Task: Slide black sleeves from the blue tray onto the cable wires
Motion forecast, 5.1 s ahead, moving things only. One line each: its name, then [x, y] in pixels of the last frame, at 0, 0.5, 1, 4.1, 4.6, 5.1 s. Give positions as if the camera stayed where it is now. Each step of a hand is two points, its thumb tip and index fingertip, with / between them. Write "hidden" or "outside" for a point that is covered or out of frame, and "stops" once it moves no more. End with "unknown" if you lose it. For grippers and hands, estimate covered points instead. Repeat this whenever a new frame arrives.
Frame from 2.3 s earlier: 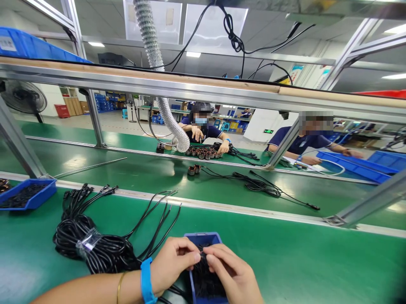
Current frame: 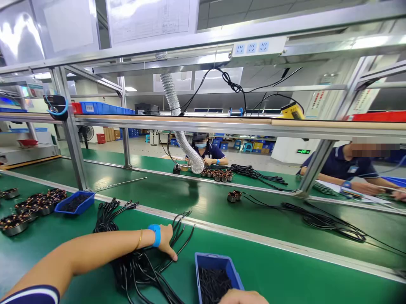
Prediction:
bunch of black cable ends: [176, 236] [184, 241] [197, 240] [203, 255] stops
left hand: [178, 267]/[171, 236] [182, 264]/[178, 252] [215, 243]/[213, 253] [215, 273]/[214, 278] [215, 271]/[213, 274] [216, 272]/[214, 273]

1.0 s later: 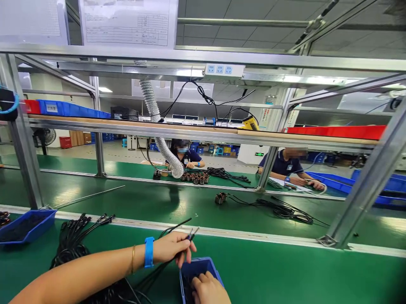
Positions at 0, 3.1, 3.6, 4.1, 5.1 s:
bunch of black cable ends: [180, 247] [185, 262] stops
left hand: [196, 247]/[194, 257] [197, 278]/[196, 283] [198, 275]/[195, 279] [198, 276]/[196, 277] [199, 278]/[196, 282]

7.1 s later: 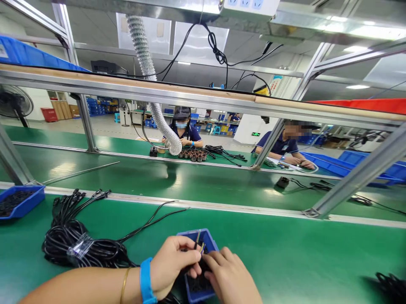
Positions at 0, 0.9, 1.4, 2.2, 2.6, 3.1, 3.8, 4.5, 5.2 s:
bunch of black cable ends: [197, 247] [187, 244] [187, 245] [185, 245] [185, 245] [186, 249] [186, 247] [183, 242] [192, 238]
small black sleeve: hidden [204, 242] [204, 244] [202, 242] [201, 242] [201, 253] [203, 251] [193, 249] hidden
left hand: [208, 257]/[199, 260] [198, 245]/[196, 250] [198, 248]/[198, 253] [198, 246]/[196, 250] [198, 247]/[196, 251] [196, 252]/[198, 256] [202, 252]/[199, 257] [188, 256]/[192, 241] [202, 241]/[199, 242]

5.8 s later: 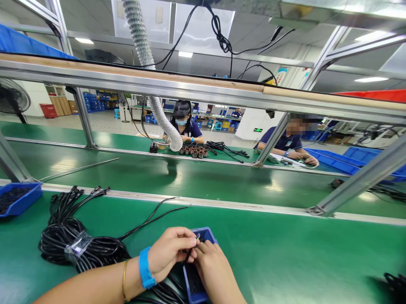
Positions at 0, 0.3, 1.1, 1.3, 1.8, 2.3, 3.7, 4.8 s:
bunch of black cable ends: [194, 241] [193, 246] [194, 248] [194, 248] [193, 249] [194, 251] [195, 252] hidden
small black sleeve: hidden [203, 244] [209, 247] [208, 246] [202, 248] [204, 250] [205, 252] hidden
left hand: [201, 242]/[196, 243] [206, 250]/[196, 250] [206, 252]/[197, 252] [207, 252]/[198, 253] [207, 252]/[199, 253] [207, 254]/[199, 255] [209, 255]/[200, 255] [160, 231]/[162, 217]
right hand: [197, 253]/[192, 257] [208, 246]/[202, 250] [216, 248]/[211, 250] [216, 247]/[211, 250] [207, 247]/[203, 253] [208, 245]/[203, 244] [209, 247]/[204, 247] unknown

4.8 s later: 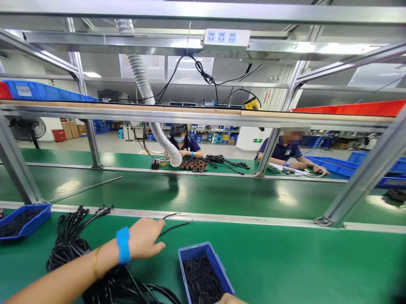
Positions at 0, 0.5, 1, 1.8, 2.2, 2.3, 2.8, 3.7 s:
pair of black cable ends: [164, 227] [179, 226] [226, 283] [191, 241] stops
small black sleeve: hidden hidden hidden [212, 255] [215, 255] [214, 256] [216, 257] [211, 264]
left hand: [162, 246]/[165, 232] [177, 224]/[176, 228] [222, 272]/[219, 278] [211, 257]/[203, 260] [211, 257]/[203, 260] [212, 257]/[203, 260] [212, 257]/[204, 262] [206, 261]/[201, 262]

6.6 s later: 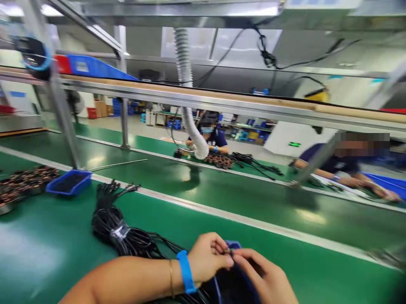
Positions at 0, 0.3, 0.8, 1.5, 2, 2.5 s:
pair of black cable ends: [224, 252] [228, 256] [223, 244] [228, 250] [231, 255] [232, 259]
small black sleeve: hidden hidden hidden [231, 254] [244, 259] [247, 263]
left hand: [244, 268]/[228, 252] [240, 268]/[228, 253] [242, 254]/[228, 250] [244, 254]/[233, 253] [248, 261]/[236, 261] [244, 264]/[238, 263]

